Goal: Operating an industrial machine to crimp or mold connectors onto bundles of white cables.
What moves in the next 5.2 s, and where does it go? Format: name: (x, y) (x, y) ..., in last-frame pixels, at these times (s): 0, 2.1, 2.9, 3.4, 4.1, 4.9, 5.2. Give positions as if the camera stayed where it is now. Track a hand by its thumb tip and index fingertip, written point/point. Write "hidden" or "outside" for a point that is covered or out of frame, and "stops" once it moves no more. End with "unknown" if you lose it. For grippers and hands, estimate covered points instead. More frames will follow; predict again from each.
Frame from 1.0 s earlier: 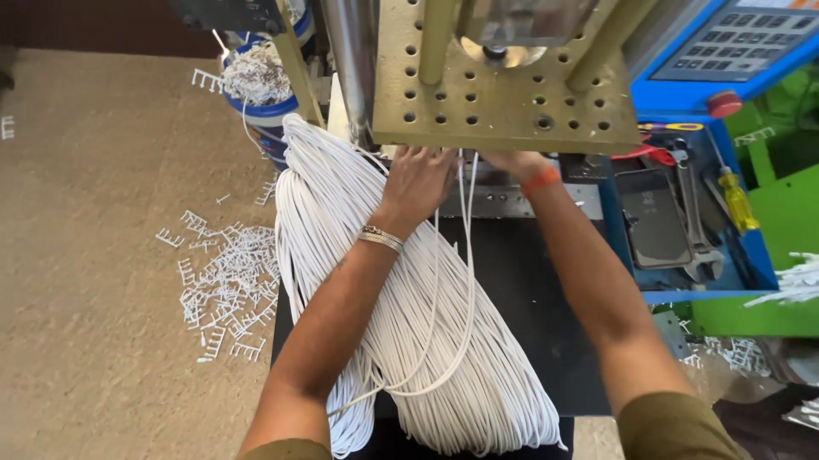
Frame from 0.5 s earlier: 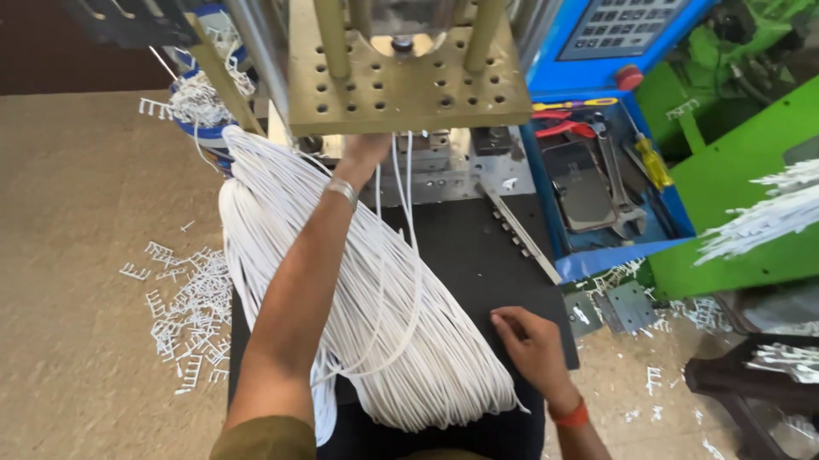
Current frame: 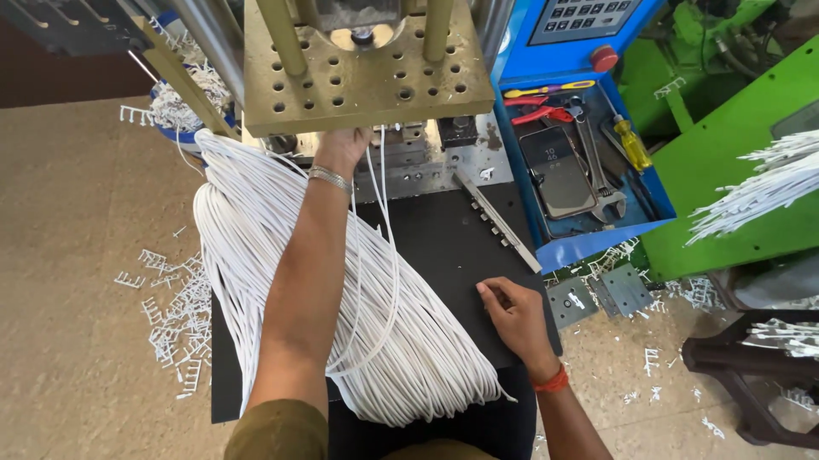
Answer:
metal connector holder bar: (496, 220) (496, 220) (496, 220) (496, 220) (490, 241) (501, 243) (493, 237)
bunch of three white cables: hidden hidden (490, 379) (492, 346) (458, 407) (444, 392) (437, 385)
left hand: (356, 99)/(349, 97) (358, 407)/(352, 405) (483, 411)/(470, 359) (484, 364)/(479, 362) (474, 204)/(480, 190) (474, 203)/(473, 203) (539, 249)/(545, 245)
right hand: (480, 288)/(481, 286) outside (494, 400)/(490, 382) (560, 289)/(527, 283) (496, 291)/(495, 282) (522, 279)/(511, 267) (528, 281)/(509, 273)

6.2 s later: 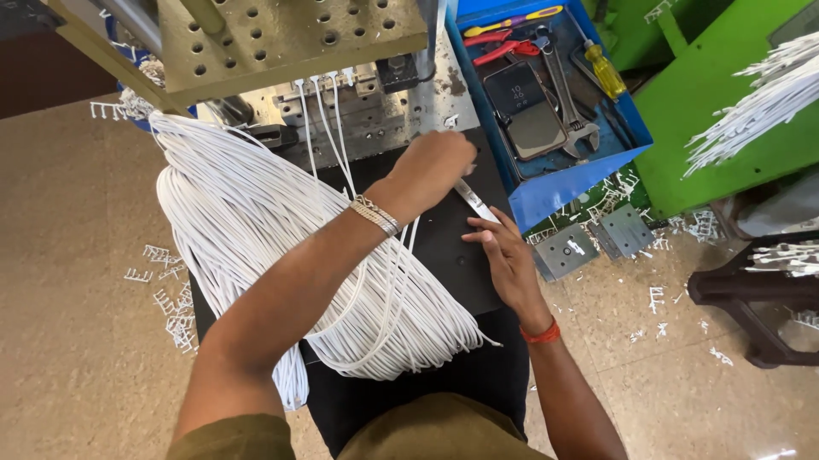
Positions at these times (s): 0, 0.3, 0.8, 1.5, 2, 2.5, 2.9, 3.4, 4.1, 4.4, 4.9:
left hand: (472, 166)/(465, 167) (462, 180)/(464, 180) (470, 192)/(469, 192) (308, 63)/(304, 60) (306, 66)/(306, 64) (307, 87)/(309, 85) (170, 142)/(150, 114) (351, 127)/(348, 101) (318, 430)/(345, 410) (339, 375)/(330, 360) (327, 364)/(330, 355)
right hand: (486, 232)/(467, 237) (486, 232)/(469, 238) (479, 235)/(470, 240) (481, 240)/(477, 233) (484, 246)/(479, 242) (489, 252)/(484, 248) (490, 249)/(487, 240) (492, 248)/(490, 241) (501, 292)/(516, 259) (495, 336)/(500, 270) (506, 313)/(503, 261)

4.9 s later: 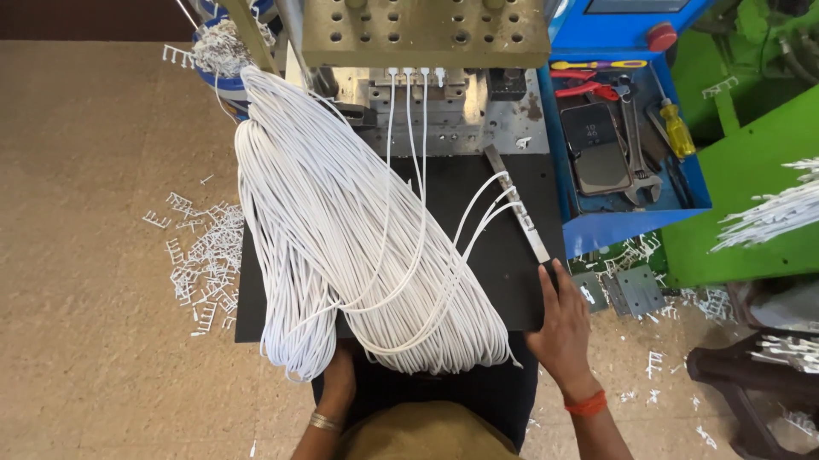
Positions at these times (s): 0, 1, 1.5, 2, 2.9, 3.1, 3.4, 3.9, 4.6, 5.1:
metal connector holder bar: (517, 204) (516, 200) (517, 199) (517, 200) (513, 228) stops
bunch of three white cables: (424, 211) (424, 211) (424, 211) (424, 211) (431, 237) (432, 237) (433, 229) stops
left hand: (340, 336)/(343, 328) (357, 166)/(336, 186) (357, 165)/(336, 184) (359, 165)/(335, 184) (426, 143)/(436, 149) stops
right hand: (535, 315)/(547, 265) (521, 249)/(543, 219) (523, 247)/(543, 219) (527, 245)/(541, 221) (553, 103)/(542, 107) (525, 90)/(522, 95) (507, 101)/(503, 104) (510, 103)/(503, 105) (503, 105)/(501, 103) (492, 118)/(493, 98)

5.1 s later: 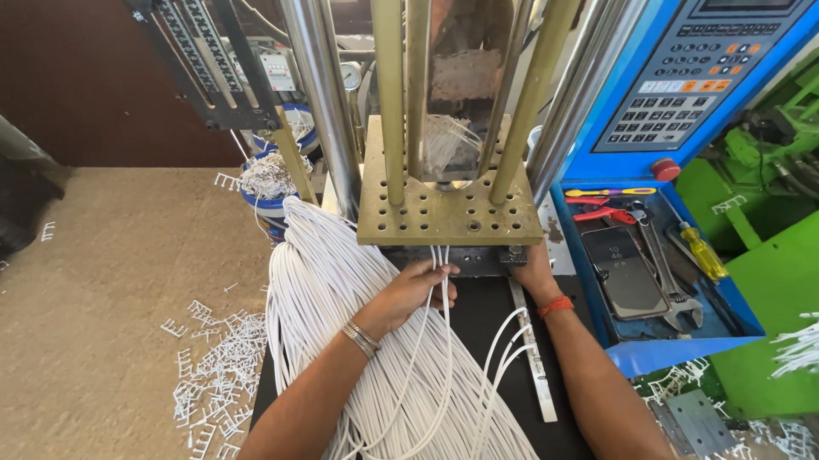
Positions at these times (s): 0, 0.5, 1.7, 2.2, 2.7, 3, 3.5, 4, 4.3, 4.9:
right hand: (503, 245)/(503, 228) (492, 245)/(497, 227) (479, 248)/(486, 231) (485, 252)/(490, 236) (483, 250)/(490, 234) (483, 250)/(489, 236) (484, 249)/(490, 233) (484, 249)/(490, 232) (485, 251)/(494, 234) (486, 250)/(491, 240)

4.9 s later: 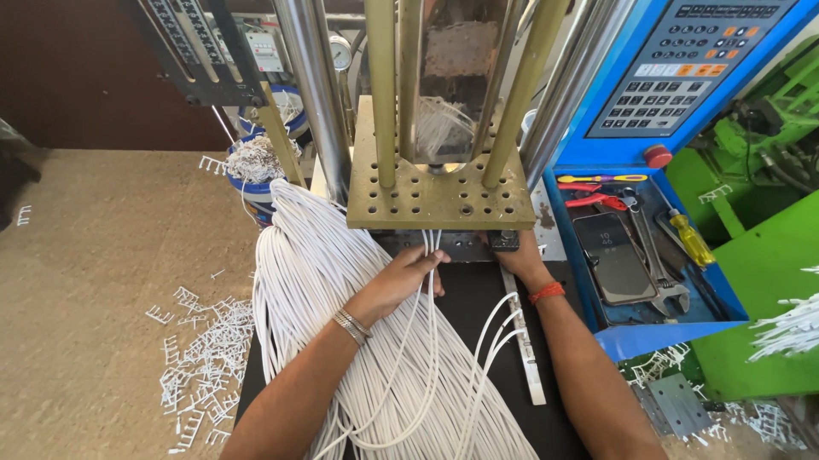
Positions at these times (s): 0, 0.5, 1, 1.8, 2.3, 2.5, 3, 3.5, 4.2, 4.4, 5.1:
metal connector holder bar: hidden hidden hidden hidden hidden (431, 217) (442, 239) (429, 277) (520, 310) stops
bunch of three white cables: (434, 337) (433, 337) (434, 338) (442, 330) (452, 332) (456, 351) (435, 367) (362, 398) hidden hidden hidden
bunch of three white cables: (475, 391) (475, 391) (475, 391) (475, 391) (475, 391) (475, 391) (475, 391) (475, 391) (475, 391) (472, 421) (439, 338)
white comb-shaped plastic runner: hidden hidden hidden hidden hidden (447, 225) (353, 298) hidden hidden hidden hidden
left hand: (437, 252)/(446, 264) (438, 253)/(447, 263) (439, 253)/(448, 263) (440, 255)/(445, 257) (443, 257)/(449, 263) (411, 234)/(420, 233) (295, 308)/(311, 269) (375, 365)/(381, 389) (324, 414)/(342, 406) (472, 404)/(474, 370) (457, 315)/(443, 345)
right hand: (477, 233)/(483, 222) (476, 233)/(483, 220) (476, 232)/(481, 221) (486, 194)/(485, 178) (463, 183)/(466, 158) (485, 196)/(488, 189) (486, 242)/(505, 275) (470, 293)/(498, 315) (502, 380)/(530, 354) (540, 367)/(550, 351) (472, 182)/(475, 161)

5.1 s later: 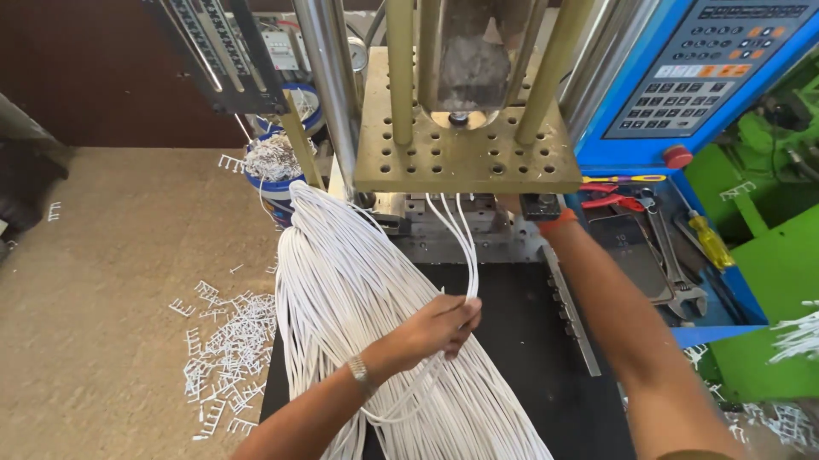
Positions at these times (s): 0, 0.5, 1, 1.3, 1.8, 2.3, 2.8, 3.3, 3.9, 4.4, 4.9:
bunch of three white cables: (461, 326) (453, 319) (443, 309) stops
left hand: (479, 303)/(465, 332) (458, 263)/(430, 286) (429, 212)/(428, 189) (433, 213)/(424, 187) (433, 202)/(431, 188) (429, 160)/(421, 152) (417, 256)/(429, 255) (383, 450)/(379, 440) (356, 444)/(343, 423) outside/(384, 445) outside
right hand: (491, 171)/(494, 150) (483, 172)/(478, 154) (465, 180)/(467, 166) (446, 177)/(446, 163) (509, 307)/(508, 288) (519, 376)/(521, 373) (530, 378)/(529, 375) (550, 453)/(527, 395) (561, 447)/(533, 399) (548, 396)/(557, 354) (556, 351)/(576, 327)

